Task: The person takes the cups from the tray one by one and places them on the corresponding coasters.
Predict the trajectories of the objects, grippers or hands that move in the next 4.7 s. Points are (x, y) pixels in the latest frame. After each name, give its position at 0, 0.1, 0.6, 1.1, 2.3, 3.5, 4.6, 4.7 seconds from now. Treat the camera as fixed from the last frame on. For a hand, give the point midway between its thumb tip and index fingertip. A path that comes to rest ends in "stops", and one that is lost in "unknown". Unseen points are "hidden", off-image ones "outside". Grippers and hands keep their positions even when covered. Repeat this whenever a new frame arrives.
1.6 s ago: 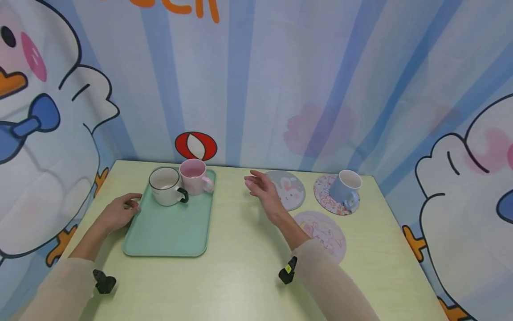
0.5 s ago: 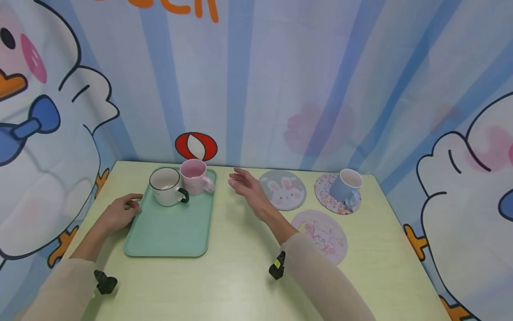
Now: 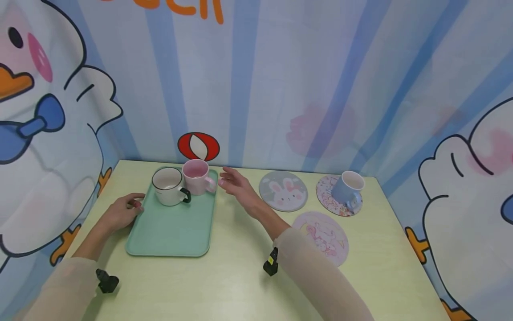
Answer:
pink mug: (196, 177) (196, 177) (196, 177) (197, 177) (200, 191) (199, 193) (226, 187) (227, 186)
right hand: (224, 173) (223, 173) (217, 175) (216, 180) (212, 196) (215, 195) (241, 192) (242, 192)

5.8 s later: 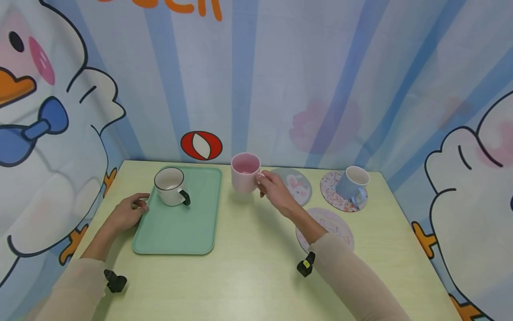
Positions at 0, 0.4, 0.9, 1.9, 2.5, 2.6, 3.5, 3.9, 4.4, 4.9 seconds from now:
pink mug: (245, 173) (254, 169) (261, 167) (278, 165) (285, 165) (286, 165) (294, 170) (294, 173) (293, 175) (292, 176)
right hand: (259, 179) (266, 176) (273, 175) (286, 172) (292, 172) (293, 172) (299, 176) (299, 178) (297, 181) (295, 181)

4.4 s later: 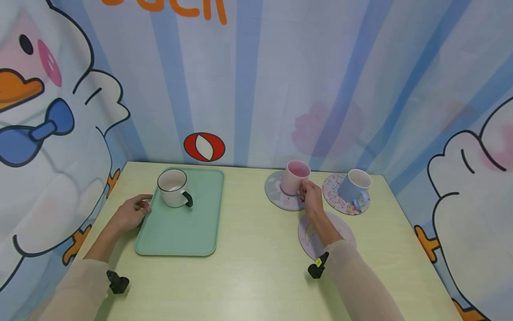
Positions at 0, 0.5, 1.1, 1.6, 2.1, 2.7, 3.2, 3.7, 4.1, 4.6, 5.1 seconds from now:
right hand: (299, 183) (297, 183) (296, 185) (296, 185) (296, 185) (296, 184) (300, 182) (303, 176) (300, 172) (290, 172) (279, 175)

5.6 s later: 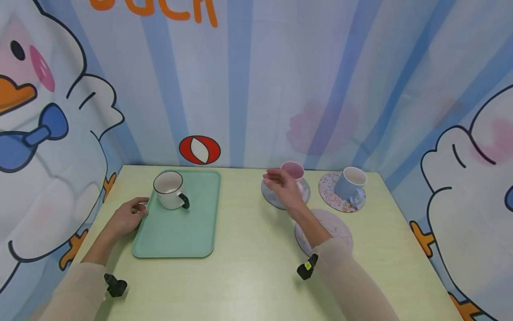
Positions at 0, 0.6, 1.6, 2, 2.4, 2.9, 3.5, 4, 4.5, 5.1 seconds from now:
right hand: (264, 175) (256, 177) (242, 180) (236, 182) (230, 183) (221, 187) (211, 184) (202, 185) (194, 192) (192, 199)

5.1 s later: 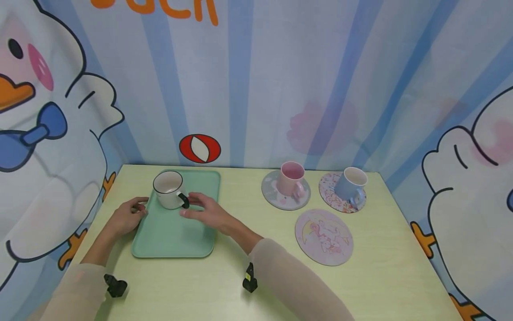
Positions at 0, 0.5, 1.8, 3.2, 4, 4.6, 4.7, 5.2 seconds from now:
white mug with black rim and handle: (169, 190) (169, 190) (175, 196) (179, 203) (185, 197) (207, 189) (210, 188) (223, 185)
right hand: (191, 199) (188, 201) (188, 207) (197, 209) (203, 202) (222, 196) (225, 196) (237, 194)

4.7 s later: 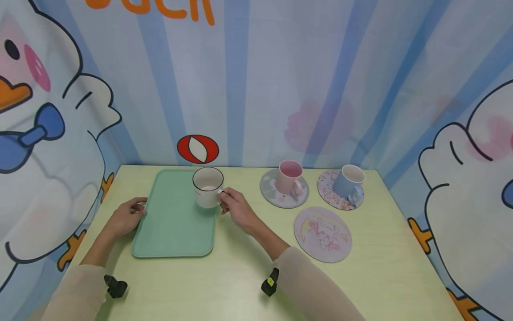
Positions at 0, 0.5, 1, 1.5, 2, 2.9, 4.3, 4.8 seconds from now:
white mug with black rim and handle: (208, 187) (222, 184) (232, 183) (248, 182) (267, 185) (298, 195) (329, 214) (329, 217)
right hand: (224, 195) (235, 193) (244, 193) (259, 193) (277, 196) (306, 206) (337, 223) (338, 227)

